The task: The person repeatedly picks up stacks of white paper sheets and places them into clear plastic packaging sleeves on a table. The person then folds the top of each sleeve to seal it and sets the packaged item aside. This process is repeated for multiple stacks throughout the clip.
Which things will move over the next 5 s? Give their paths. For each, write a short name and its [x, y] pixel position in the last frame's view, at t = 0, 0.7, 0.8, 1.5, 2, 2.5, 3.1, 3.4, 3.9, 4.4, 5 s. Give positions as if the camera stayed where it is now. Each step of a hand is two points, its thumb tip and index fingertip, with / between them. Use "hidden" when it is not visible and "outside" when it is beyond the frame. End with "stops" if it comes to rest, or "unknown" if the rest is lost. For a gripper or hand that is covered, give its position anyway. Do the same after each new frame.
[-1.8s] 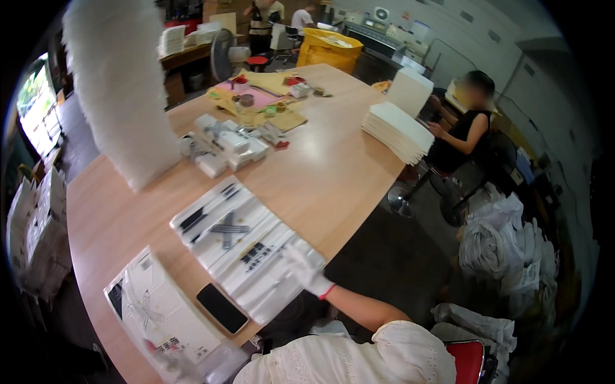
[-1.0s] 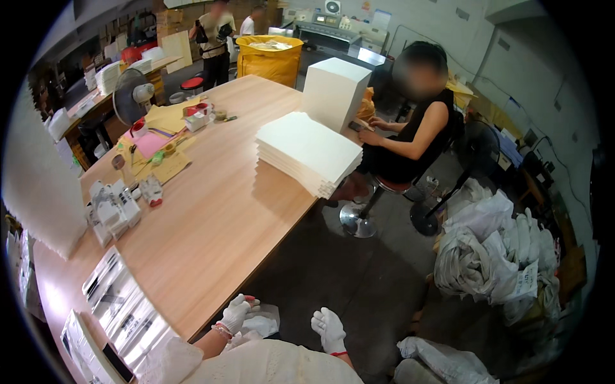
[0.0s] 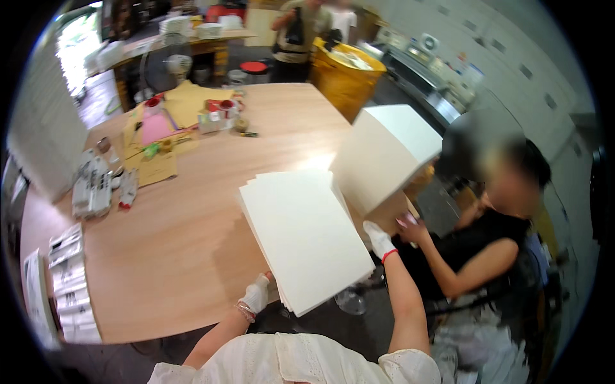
large staggered stack of white paper: [306, 238] [287, 242] [273, 250] [145, 284] [118, 290] [94, 295] stops
thin sheaf of white paper: hidden hidden hidden hidden hidden hidden hidden hidden [106, 293] [101, 344] [105, 338]
left hand: [267, 277]/[275, 272] [257, 287]/[267, 287] [244, 289]/[257, 288] [155, 319]/[159, 319] [123, 319]/[133, 321] [85, 330]/[85, 329] [58, 295]/[61, 298] [49, 293]/[50, 280] [72, 344]/[68, 338] [82, 359]/[86, 344] [68, 333]/[63, 316]
right hand: [368, 225]/[366, 223] [332, 225]/[321, 230] [322, 230]/[310, 234] [213, 260]/[208, 262] [207, 266]/[201, 266] [247, 359]/[244, 353] [90, 321]/[90, 314] [76, 307]/[77, 300] [110, 348]/[109, 329] [125, 376]/[124, 366] [108, 355]/[108, 347]

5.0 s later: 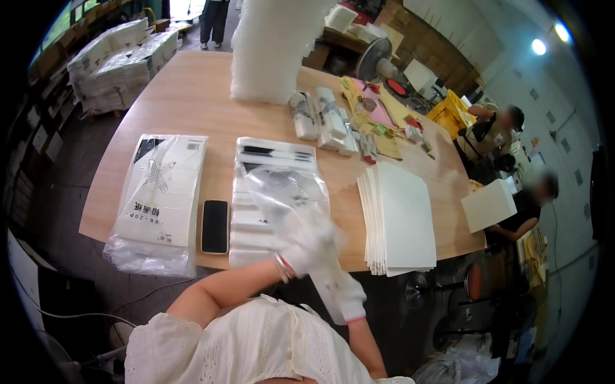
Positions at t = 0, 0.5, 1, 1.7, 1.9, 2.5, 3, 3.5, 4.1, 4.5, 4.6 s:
clear printed plastic sleeve: [285, 200] [288, 197] [289, 250] [227, 208] [158, 192] [163, 198] stops
clear printed plastic sleeve: hidden hidden [278, 201] [278, 201] [278, 201] [278, 201] [301, 201] [291, 196] [309, 204] stops
thin sheaf of white paper: [322, 264] [300, 237] [291, 250] [228, 201] [160, 185] [163, 190] stops
left hand: [335, 252]/[341, 231] [291, 237]/[302, 227] [256, 307]/[259, 296] [177, 273]/[183, 276] [120, 231]/[121, 227] [272, 263]/[271, 253] [277, 235]/[271, 238] [271, 198]/[274, 202] [292, 192]/[299, 172] [354, 266]/[358, 264] [359, 259]/[365, 261]
right hand: [332, 283]/[335, 273] [338, 221]/[344, 210] [329, 302]/[329, 288] [273, 246]/[266, 241] [195, 252]/[190, 249] [293, 285]/[291, 280] [285, 238]/[281, 238] [293, 235]/[299, 235] [337, 255]/[341, 240] [403, 255]/[404, 248] [392, 263]/[392, 259]

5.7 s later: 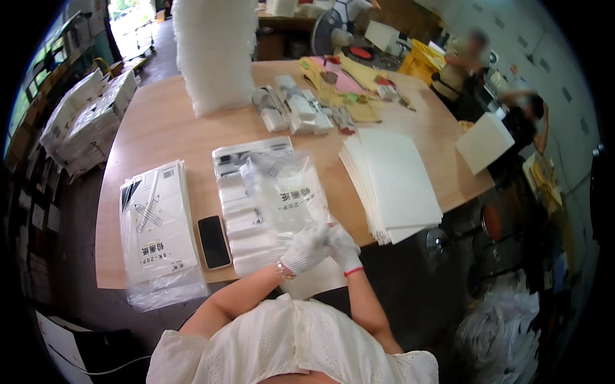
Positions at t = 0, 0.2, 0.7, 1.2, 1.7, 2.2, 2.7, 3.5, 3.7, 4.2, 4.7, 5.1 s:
clear printed plastic sleeve: [285, 197] [284, 203] [289, 245] [286, 243] [157, 238] stops
clear printed plastic sleeve: hidden hidden [253, 166] [253, 166] [253, 166] [253, 166] [269, 202] [276, 197] [274, 200] [274, 200] [262, 197] [278, 208]
thin sheaf of white paper: [296, 228] [291, 231] [289, 245] [286, 237] [154, 229] stops
thin sheaf of white paper: hidden hidden hidden hidden hidden hidden [397, 179] [400, 180] [404, 177] [368, 242] [310, 246] [297, 234]
left hand: [328, 246]/[330, 228] [303, 254]/[310, 243] [272, 309]/[266, 306] [252, 299]/[254, 294] [129, 292]/[129, 290] [272, 254]/[271, 249] [273, 229]/[272, 229] [268, 201]/[270, 179] [323, 244]/[332, 229] [336, 269]/[342, 244] [286, 217]/[286, 203] [310, 258]/[320, 242]
right hand: [327, 241]/[335, 237] [327, 221]/[337, 214] [340, 283]/[346, 261] [327, 279]/[322, 274] [194, 283]/[198, 287] [315, 274]/[313, 271] [282, 232]/[283, 234] [381, 225]/[397, 201] [401, 212]/[406, 199] [395, 259]/[376, 255] [336, 274]/[336, 268] [336, 213]/[338, 211]

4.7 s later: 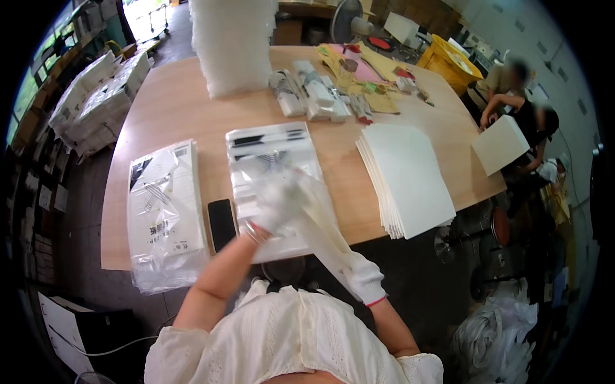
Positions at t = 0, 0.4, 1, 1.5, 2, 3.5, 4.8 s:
clear printed plastic sleeve: [277, 182] [291, 194] [294, 212] [287, 210] [288, 213] [165, 216] [166, 214]
clear printed plastic sleeve: hidden hidden hidden [262, 143] [262, 143] [262, 143] [281, 181]
thin sheaf of white paper: [322, 235] [310, 222] [300, 222] [292, 216] [290, 215] [163, 206] [166, 206]
left hand: [300, 205]/[301, 190] [321, 248]/[332, 232] [269, 264]/[268, 258] [275, 270]/[272, 262] [273, 266]/[272, 255] [137, 264]/[135, 258] [275, 176]/[279, 166]
right hand: [347, 266]/[347, 260] [349, 203]/[351, 201] [333, 215]/[335, 204] [307, 237]/[306, 223] [310, 241]/[310, 227] [203, 266]/[200, 267] [279, 212]/[284, 198]

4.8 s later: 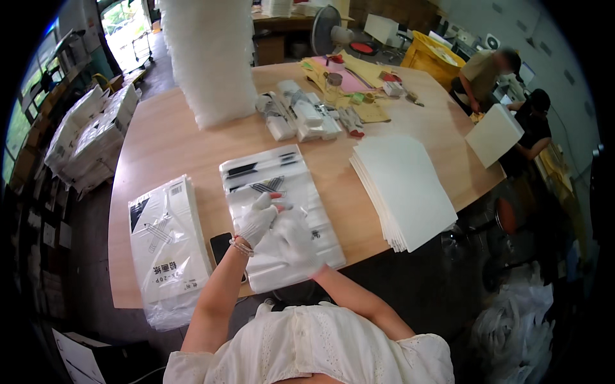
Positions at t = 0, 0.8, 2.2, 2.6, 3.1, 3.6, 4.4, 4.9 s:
clear printed plastic sleeve: [279, 211] [295, 217] [292, 215] [300, 245] [301, 240] [306, 240] [290, 228] [292, 231]
thin sheaf of white paper: [410, 186] [421, 185] [303, 249] [306, 259] [305, 251] [309, 257] [301, 243] [296, 247]
left hand: [272, 206]/[275, 196] [361, 266]/[367, 259] [296, 254]/[297, 246] [275, 309]/[272, 308] [313, 287]/[312, 282] [273, 284]/[269, 272] [310, 291]/[310, 282] [316, 296]/[314, 295]
right hand: [280, 241]/[283, 228] [417, 237]/[417, 226] [341, 231]/[345, 218] [354, 297]/[356, 278] [348, 282]/[360, 253] [352, 271]/[357, 251] [322, 185]/[320, 186] [324, 175]/[320, 178]

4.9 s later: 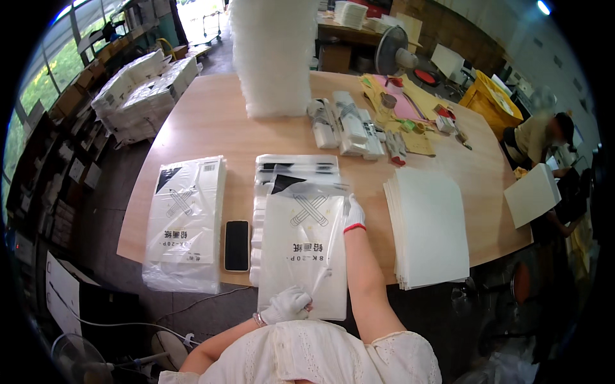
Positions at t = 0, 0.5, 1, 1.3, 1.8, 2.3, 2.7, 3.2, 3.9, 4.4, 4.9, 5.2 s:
clear printed plastic sleeve: [305, 238] [303, 244] [316, 270] [312, 268] [180, 207] [185, 224] stops
clear printed plastic sleeve: [293, 166] [293, 166] [293, 166] [293, 166] [293, 166] [293, 166] [293, 166] [294, 221] [298, 216] stops
thin sheaf of white paper: [304, 254] [306, 262] [316, 270] [313, 261] [180, 199] [187, 217] stops
thin sheaf of white paper: hidden hidden hidden hidden hidden hidden hidden hidden [430, 227] [440, 230] [384, 291] [382, 277]
left hand: [306, 307]/[305, 306] [292, 295]/[290, 294] [269, 318]/[273, 311] [267, 318]/[270, 317] [144, 268]/[145, 265] [252, 302]/[253, 297] [298, 267]/[296, 263] [297, 257]/[295, 259] [312, 221]/[315, 200] [351, 290]/[358, 282] [339, 310]/[352, 285] [320, 253]/[319, 224]
right hand: [352, 193]/[347, 194] [351, 286]/[358, 272] [338, 329]/[346, 311] [364, 321]/[362, 314] [223, 270]/[220, 273] [277, 299]/[275, 296] [332, 307]/[329, 302] [309, 267]/[304, 264] [312, 264]/[315, 253] [420, 272]/[430, 256] [403, 308]/[395, 296] [356, 305]/[365, 296]

